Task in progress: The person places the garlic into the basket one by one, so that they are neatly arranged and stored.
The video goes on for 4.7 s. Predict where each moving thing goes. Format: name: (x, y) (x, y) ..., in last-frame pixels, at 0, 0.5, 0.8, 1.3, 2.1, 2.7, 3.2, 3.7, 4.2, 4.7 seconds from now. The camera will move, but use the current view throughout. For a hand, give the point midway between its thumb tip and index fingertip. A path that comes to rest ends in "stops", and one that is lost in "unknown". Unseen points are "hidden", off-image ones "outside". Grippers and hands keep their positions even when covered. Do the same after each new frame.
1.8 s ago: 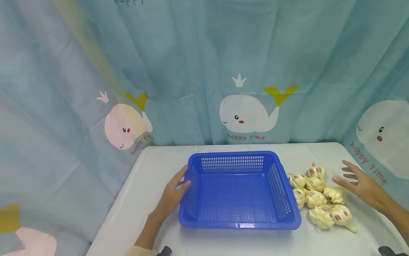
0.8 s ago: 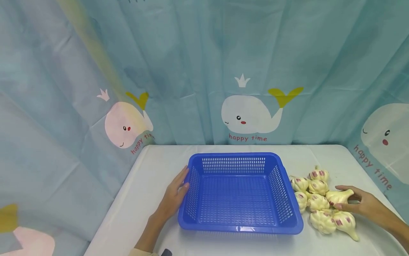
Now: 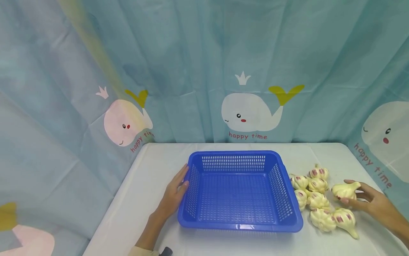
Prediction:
garlic bulb: (344, 191) (340, 185) (332, 181) (319, 174) (296, 163) (279, 160) (268, 157) (258, 152) (250, 150) (240, 152)
right hand: (343, 191) (339, 185) (335, 182) (321, 175) (297, 165) (279, 162) (268, 158) (258, 153) (249, 150) (239, 153)

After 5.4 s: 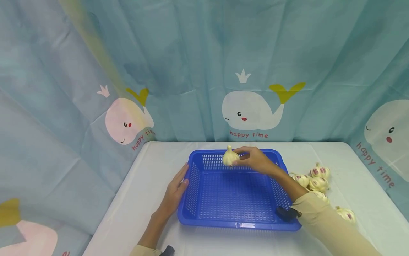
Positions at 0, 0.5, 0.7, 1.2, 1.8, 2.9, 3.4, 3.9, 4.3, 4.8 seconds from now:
garlic bulb: (230, 158) (225, 163) (223, 164) (217, 167) (213, 170) (208, 173) stops
right hand: (229, 159) (223, 163) (221, 165) (215, 168) (211, 172) (206, 175) (208, 173) (213, 170) (217, 168) (228, 163)

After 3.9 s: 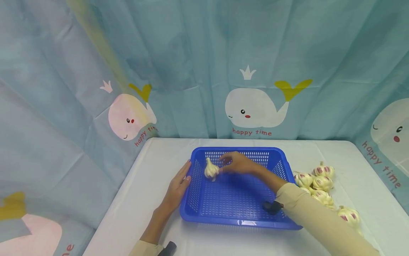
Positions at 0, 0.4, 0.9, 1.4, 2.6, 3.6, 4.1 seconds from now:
right hand: (215, 167) (219, 165) (231, 161) (254, 164) (317, 183) (351, 196) (346, 206)

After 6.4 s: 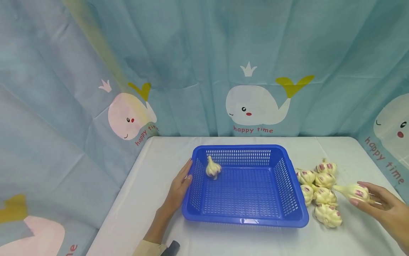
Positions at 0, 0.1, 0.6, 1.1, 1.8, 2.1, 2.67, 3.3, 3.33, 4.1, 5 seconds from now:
garlic bulb: (357, 193) (355, 192) (344, 186) (334, 178) (326, 163) (318, 159) (307, 149) (288, 140) (286, 140) (270, 137) (250, 141)
right hand: (354, 186) (353, 187) (342, 182) (335, 176) (326, 163) (319, 159) (308, 151) (288, 141) (287, 141) (270, 136) (247, 142)

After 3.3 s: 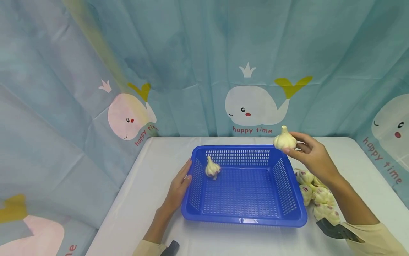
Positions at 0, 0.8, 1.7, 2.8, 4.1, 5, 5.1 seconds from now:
garlic bulb: (285, 141) (269, 137) (249, 141) (233, 152) (227, 167) stops
right hand: (286, 141) (269, 137) (246, 142) (230, 154) (225, 170) stops

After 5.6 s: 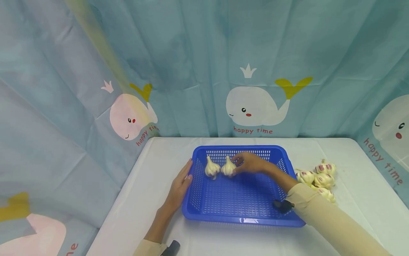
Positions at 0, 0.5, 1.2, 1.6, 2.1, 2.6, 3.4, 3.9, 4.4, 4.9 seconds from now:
right hand: (228, 167) (233, 161) (257, 152) (277, 156) (301, 164) (321, 176) (333, 192) (330, 195) stops

